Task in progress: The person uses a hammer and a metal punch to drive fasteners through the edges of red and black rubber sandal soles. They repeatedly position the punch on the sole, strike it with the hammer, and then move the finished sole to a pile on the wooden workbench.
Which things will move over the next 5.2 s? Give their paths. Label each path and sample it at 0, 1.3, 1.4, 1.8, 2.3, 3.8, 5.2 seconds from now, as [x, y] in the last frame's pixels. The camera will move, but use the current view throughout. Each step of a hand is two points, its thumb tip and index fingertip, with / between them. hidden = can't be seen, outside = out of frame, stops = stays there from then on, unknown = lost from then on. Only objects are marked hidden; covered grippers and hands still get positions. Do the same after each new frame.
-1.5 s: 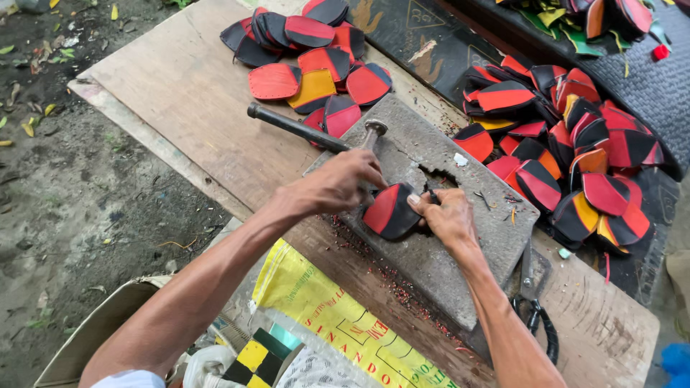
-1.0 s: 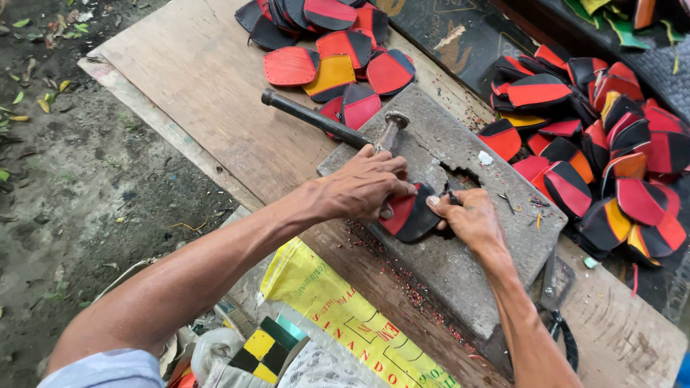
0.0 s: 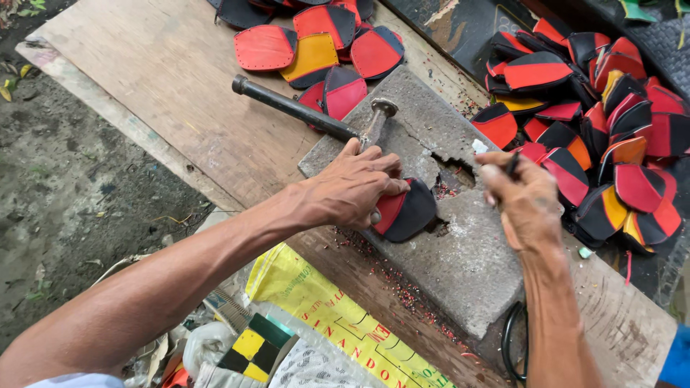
claw hammer with black handle: [315, 119] [315, 119] [315, 119] [315, 119] [316, 114] [327, 96] [413, 151]
thin dark metal punch: [511, 167] [424, 211] [421, 211] [406, 213] [392, 206] hidden hidden
red and black sole piece: [405, 210] [395, 202] [394, 201] [393, 201] [386, 205] [378, 217] hidden
left hand: [364, 220]/[406, 190] [372, 217]/[404, 189] [374, 213]/[404, 187] [373, 200]/[397, 188] [329, 118]/[327, 111] [354, 144]/[365, 107] [394, 199]/[387, 180]
right hand: [486, 169]/[481, 162] [413, 208]/[413, 202] [410, 211]/[411, 202] [397, 209]/[401, 209] [385, 202]/[388, 202] [376, 195]/[380, 197] [393, 191]/[397, 199]

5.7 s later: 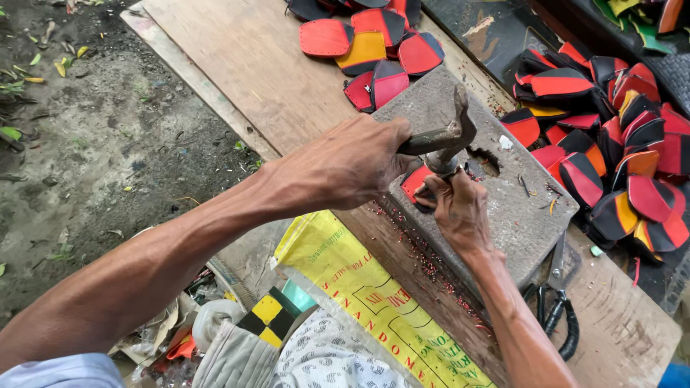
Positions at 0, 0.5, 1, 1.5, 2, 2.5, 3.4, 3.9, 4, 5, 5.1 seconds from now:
claw hammer with black handle: [418, 143] [440, 130] [429, 147] [378, 172] [417, 155] [371, 102] [410, 130] [418, 157] [434, 141] [406, 144] [429, 130]
thin dark metal punch: hidden [435, 182] [441, 184] [449, 177] [441, 191] [442, 185] [432, 178] [427, 180] [429, 178] stops
red and black sole piece: [419, 185] [424, 183] [427, 186] [432, 180] [433, 179] [429, 177] [422, 176] [420, 185] [422, 182] [424, 178] [426, 177]
left hand: [416, 160]/[388, 154] [439, 148]/[411, 144] [413, 159]/[397, 159] [365, 179]/[368, 170] [410, 158]/[397, 161] [375, 116]/[347, 124] [411, 151]/[378, 147] [422, 170]/[397, 163] [427, 160]/[403, 152] [407, 161]/[382, 157] [426, 148]/[402, 148]
right hand: [433, 178]/[432, 170] [423, 179]/[427, 188] [427, 184]/[432, 189] [446, 167]/[441, 173] [436, 185]/[431, 187] [436, 179]/[430, 184] [423, 176]/[423, 177] [419, 178]/[423, 172] [417, 178]/[426, 179] [426, 177]/[427, 181] [420, 180]/[425, 184]

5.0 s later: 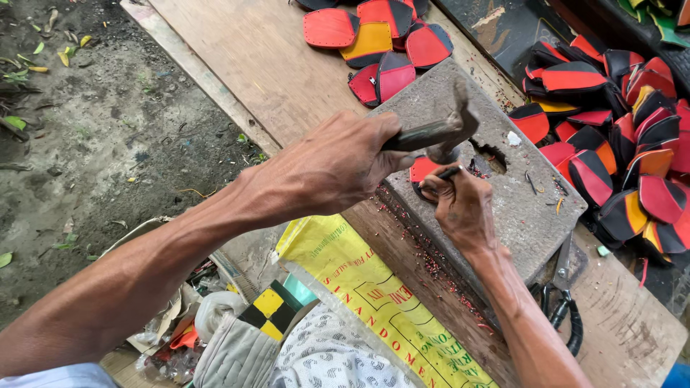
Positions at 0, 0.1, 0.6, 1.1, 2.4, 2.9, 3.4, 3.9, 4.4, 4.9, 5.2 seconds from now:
claw hammer with black handle: [412, 139] [436, 125] [408, 139] [381, 151] [427, 134] [409, 118] [454, 16] [485, 62] [430, 135] [422, 133] [498, 78]
thin dark metal punch: [443, 176] [439, 177] [436, 172] [441, 168] hidden [439, 163] [431, 167] [432, 168] [436, 169] [439, 169] [433, 174]
red and black sole piece: [429, 174] [431, 173] [422, 175] [423, 171] [412, 173] [422, 166] [420, 165] [423, 165] [419, 169] [422, 168] [422, 185]
left hand: [412, 158]/[386, 153] [432, 145]/[408, 143] [398, 159]/[381, 153] [363, 158]/[362, 150] [404, 141]/[391, 141] [411, 140]/[380, 134] [477, 69]/[464, 64] [475, 97]/[448, 96] [414, 156]/[393, 149] [420, 154]/[393, 150] [471, 137]/[439, 124]
right hand: [431, 173]/[432, 178] [425, 176]/[430, 180] [427, 173]/[429, 174] [434, 159]/[429, 164] [420, 165]/[424, 159] [429, 165]/[432, 164] [419, 165]/[422, 169] [422, 166]/[425, 170] [431, 163]/[435, 155] [430, 169]/[429, 168] [425, 173]/[428, 172]

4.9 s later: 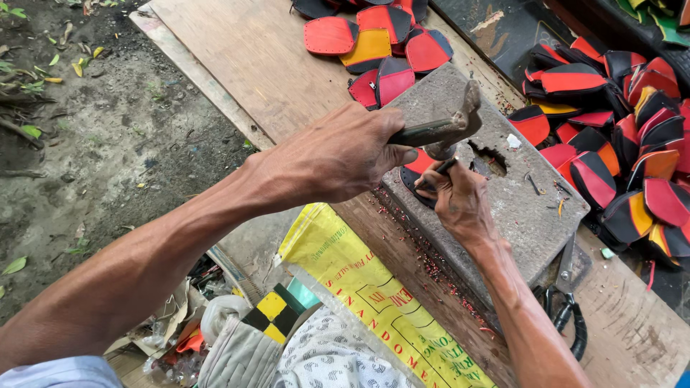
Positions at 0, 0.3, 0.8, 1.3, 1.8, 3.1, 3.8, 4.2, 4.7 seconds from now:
claw hammer with black handle: [415, 135] [482, 78] [459, 20] [371, 148] [379, 160] [364, 143] [389, 105] [406, 135] [420, 80]
thin dark metal punch: [438, 170] [432, 175] [437, 171] [432, 161] [452, 171] [428, 168] [422, 164] [418, 165] [416, 170]
red and black sole piece: [420, 170] [421, 186] [429, 168] [412, 163] [415, 171] [407, 164] [406, 158] [408, 172] [414, 158]
left hand: [414, 155]/[388, 152] [459, 135]/[428, 125] [475, 80]/[462, 69] [359, 164]/[350, 161] [355, 176]/[349, 167] [350, 153]/[338, 162] [390, 131]/[352, 125] [402, 154]/[377, 145] [399, 123]/[379, 111]
right hand: [428, 170]/[428, 170] [423, 175]/[426, 174] [425, 171]/[431, 174] [422, 157]/[423, 167] [444, 166]/[440, 167] [421, 166]/[418, 170] [411, 161]/[414, 167] [411, 166]/[414, 165] [406, 170]/[415, 169]

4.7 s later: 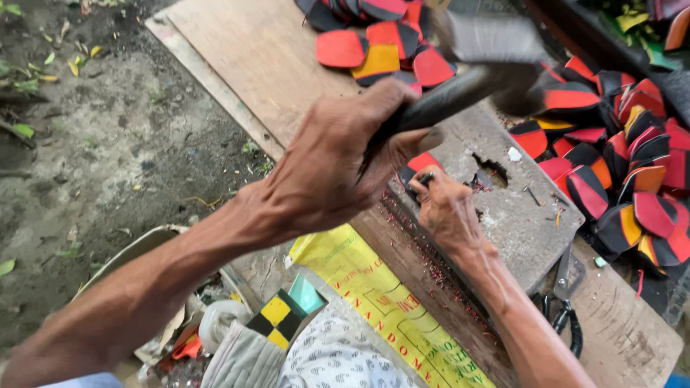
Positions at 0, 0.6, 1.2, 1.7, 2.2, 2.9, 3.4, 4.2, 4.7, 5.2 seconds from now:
claw hammer with black handle: [444, 99] [376, 182] [376, 141] [387, 134] [423, 139] [458, 138] [472, 110] [407, 155] [410, 149] [437, 170]
thin dark metal punch: [423, 181] [445, 183] [440, 187] [437, 186] [438, 187] [431, 186] [432, 179] [448, 176] [444, 184] [442, 184]
red and black sole piece: [420, 169] [424, 178] [419, 175] [417, 172] [421, 176] [422, 195] [423, 184] [425, 182] [425, 183] [427, 168]
left hand: [422, 139]/[402, 126] [371, 192]/[359, 183] [368, 159]/[351, 164] [393, 156]/[365, 150] [422, 162]/[390, 155] [450, 161]/[418, 155] [449, 149]/[430, 139] [403, 176]/[377, 171] [409, 171]/[377, 168] [441, 178]/[419, 167]
right hand: [413, 180]/[421, 180] [435, 176]/[432, 187] [433, 186]/[428, 190] [426, 184]/[425, 187] [429, 183]/[426, 187] [423, 186]/[425, 189] [425, 180]/[427, 182] [436, 171]/[439, 184] [433, 182]/[436, 187] [432, 187]/[430, 179]

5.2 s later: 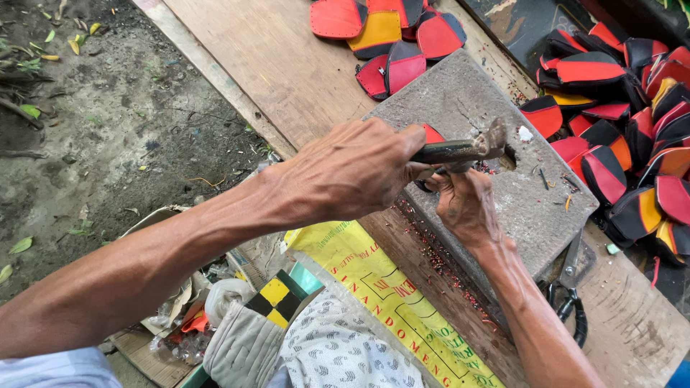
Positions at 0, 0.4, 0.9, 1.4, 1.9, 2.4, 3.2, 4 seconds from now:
claw hammer with black handle: [433, 153] [491, 88] [390, 137] [375, 116] [463, 64] [419, 127] [369, 143] [381, 110]
thin dark metal punch: [444, 166] [442, 166] [442, 151] [446, 159] [438, 158] [444, 157] [453, 156] [446, 155]
red and black sole piece: [429, 149] [430, 175] [438, 143] [432, 147] [428, 146] [422, 159] [440, 148] [433, 148]
left hand: [438, 161]/[415, 150] [474, 121]/[479, 92] [391, 153]/[370, 148] [375, 130]/[360, 136] [453, 98]/[408, 95] [404, 145]/[376, 149] [356, 158]/[361, 155] [377, 126]/[369, 121]
right hand: [434, 170]/[432, 161] [433, 164]/[433, 167] [431, 145]/[436, 155] [438, 158]/[433, 161] [426, 156]/[425, 163] [423, 158]/[427, 159] [450, 149]/[440, 157] [434, 154]/[432, 157]

